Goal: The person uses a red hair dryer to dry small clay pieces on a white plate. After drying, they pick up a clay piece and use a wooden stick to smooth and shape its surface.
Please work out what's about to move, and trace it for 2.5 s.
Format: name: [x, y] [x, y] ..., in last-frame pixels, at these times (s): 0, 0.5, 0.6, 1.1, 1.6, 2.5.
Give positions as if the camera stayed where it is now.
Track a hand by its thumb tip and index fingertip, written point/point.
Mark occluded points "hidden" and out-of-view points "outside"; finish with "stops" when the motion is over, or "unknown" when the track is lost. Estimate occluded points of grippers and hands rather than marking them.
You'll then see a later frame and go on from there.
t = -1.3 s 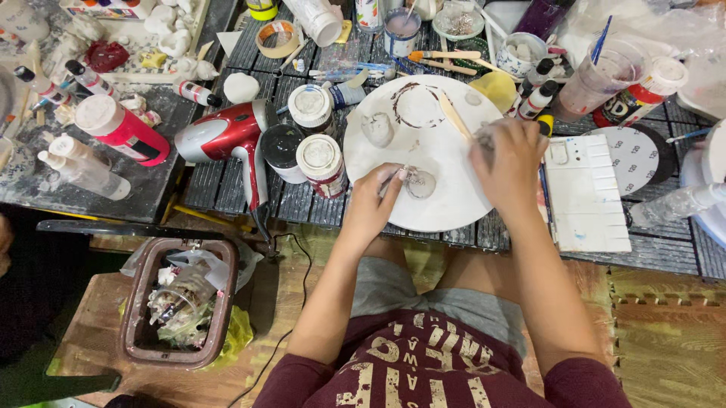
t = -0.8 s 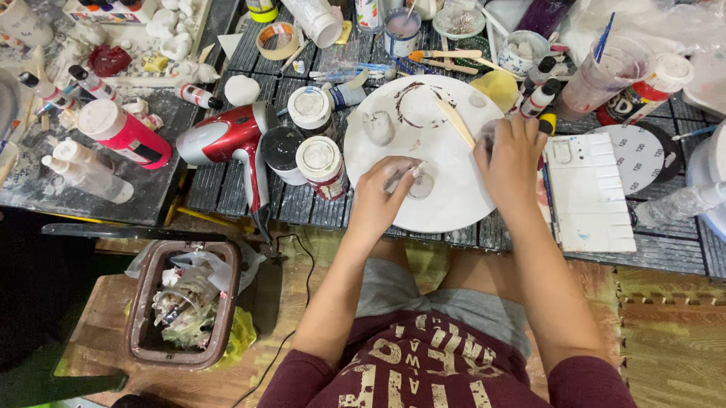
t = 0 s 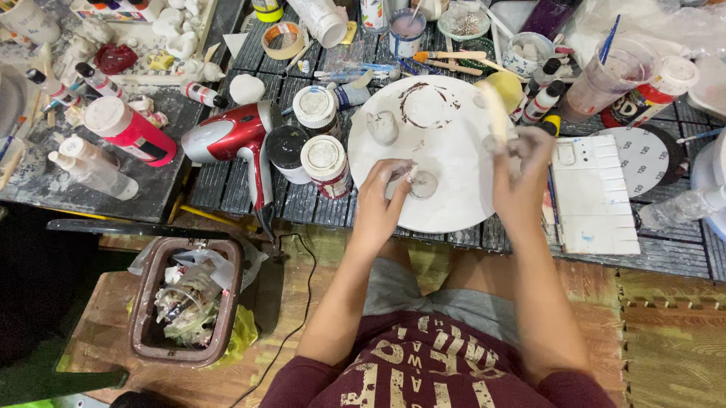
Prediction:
flat wooden sculpting stick: [499, 120] [508, 168] [504, 164] [483, 160] [487, 160] [477, 157]
left hand: [410, 179]/[409, 164] [401, 171]/[404, 159] [400, 172]/[404, 162] [403, 193]/[408, 173] [422, 208]/[413, 172] [425, 204]/[415, 166]
right hand: [496, 155]/[513, 135] [514, 159]/[500, 147] [522, 158]/[492, 150] [478, 155]/[468, 152] [460, 159]/[464, 162] [447, 160]/[448, 159]

